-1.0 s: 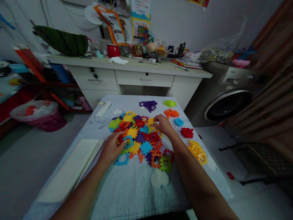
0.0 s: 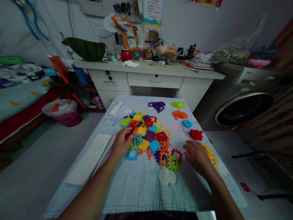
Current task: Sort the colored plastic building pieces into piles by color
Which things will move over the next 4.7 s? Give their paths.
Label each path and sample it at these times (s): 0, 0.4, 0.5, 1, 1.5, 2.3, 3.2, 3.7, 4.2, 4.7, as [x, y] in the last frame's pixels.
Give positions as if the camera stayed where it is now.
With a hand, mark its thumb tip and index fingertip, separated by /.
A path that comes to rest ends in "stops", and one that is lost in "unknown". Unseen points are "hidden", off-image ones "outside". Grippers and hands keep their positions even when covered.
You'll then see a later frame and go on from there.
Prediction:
yellow square frame piece: [167, 133] [167, 133] [167, 133] [169, 132] [170, 131] [203, 148] hidden hidden hidden hidden
left hand: [132, 135]/[133, 129] [139, 141]/[138, 132] [137, 139]/[137, 132] stops
right hand: [188, 152]/[183, 147] [188, 150]/[182, 147] [188, 150]/[182, 146] [168, 139]/[162, 138] [172, 134]/[169, 129] [203, 150]/[199, 143] [191, 155]/[184, 145] [202, 153]/[194, 146] [217, 151]/[213, 143] [216, 150]/[209, 145]

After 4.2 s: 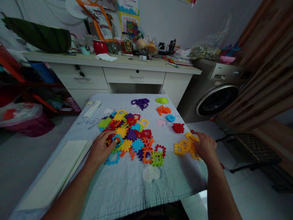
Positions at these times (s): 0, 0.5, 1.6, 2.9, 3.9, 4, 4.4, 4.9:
yellow gear piece: [121, 131] [121, 131] [121, 131] [121, 131] [121, 131] [121, 131] [128, 130] [183, 142]
right hand: [196, 141]/[193, 134] [195, 140]/[190, 136] [178, 150]/[183, 139] [187, 145]/[187, 138] [140, 140]/[137, 137] [131, 138]/[128, 133] [131, 136]/[128, 128] [182, 144]/[178, 135]

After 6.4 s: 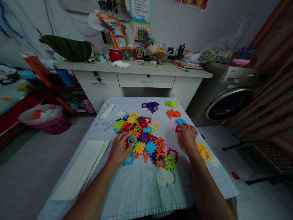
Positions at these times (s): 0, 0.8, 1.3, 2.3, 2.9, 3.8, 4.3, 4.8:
red building piece: [179, 128] [187, 130] [186, 129] [188, 130] hidden hidden hidden hidden
orange square frame piece: [160, 143] [160, 143] [160, 143] [160, 143] [160, 143] [160, 141] [162, 138] [168, 128]
right hand: [180, 131]/[179, 127] [185, 131]/[187, 129] [184, 130]/[185, 128] [187, 130]/[189, 129] [163, 141]/[159, 135] [163, 140]/[162, 137] [164, 138]/[163, 135] [171, 125]/[172, 123]

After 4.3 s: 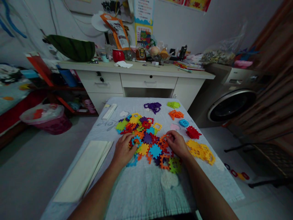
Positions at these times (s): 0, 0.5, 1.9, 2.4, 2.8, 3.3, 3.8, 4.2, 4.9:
orange square frame piece: [165, 139] [172, 129] hidden hidden hidden hidden hidden hidden hidden
yellow square frame piece: [157, 127] [157, 127] [157, 126] [159, 126] [161, 125] [162, 125] [160, 116] [156, 109] [156, 107]
left hand: [136, 144]/[135, 136] [134, 144]/[135, 136] [133, 141]/[133, 139] stops
right hand: [168, 139]/[166, 136] [175, 126]/[175, 124] [160, 130]/[158, 127] [161, 129]/[160, 128] [164, 130]/[161, 129] [163, 129]/[163, 128] [161, 120]/[160, 119] [157, 111]/[156, 110] [160, 113]/[159, 111]

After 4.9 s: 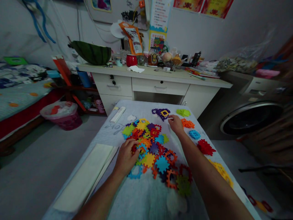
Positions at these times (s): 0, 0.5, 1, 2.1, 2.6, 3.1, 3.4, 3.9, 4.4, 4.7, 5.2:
lime green gear piece: [165, 138] [165, 138] [167, 137] [170, 127] [184, 112] hidden hidden hidden hidden hidden hidden
lime green gear piece: hidden hidden hidden hidden hidden hidden hidden [145, 127] [150, 130] [151, 131] [171, 112]
left hand: [138, 149]/[139, 144] [139, 149]/[139, 145] [139, 150]/[139, 146] [139, 148]/[138, 143] [138, 148]/[138, 143] [137, 147]/[137, 142] [135, 145]/[135, 139] [133, 145]/[133, 136] [136, 145]/[136, 137] stops
right hand: [169, 121]/[167, 118] [169, 144]/[165, 135] [168, 143]/[169, 136] [171, 131]/[174, 125] [184, 115]/[187, 112] unknown

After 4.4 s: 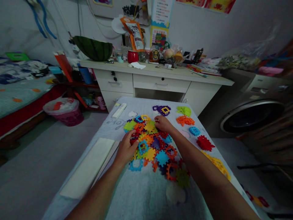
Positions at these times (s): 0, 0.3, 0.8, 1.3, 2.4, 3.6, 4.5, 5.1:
yellow square frame piece: [165, 110] [165, 110] [165, 110] [165, 110] [165, 110] [165, 111] [183, 110] [222, 169]
lime green gear piece: [151, 126] [151, 127] [172, 109] [183, 109] hidden hidden hidden hidden
purple gear piece: hidden hidden [163, 126] [163, 126] [163, 125] [165, 109] [167, 110] hidden
left hand: [137, 140]/[137, 132] [138, 140]/[137, 133] [138, 140]/[137, 133] [138, 140]/[138, 133] [138, 142]/[138, 135] [138, 141]/[139, 136] stops
right hand: [156, 125]/[154, 121] [156, 124]/[154, 123] [174, 110]/[176, 110] [183, 104]/[184, 105] [166, 127]/[165, 124] [164, 112]/[169, 109] [182, 113]/[185, 109] [216, 171]/[215, 160]

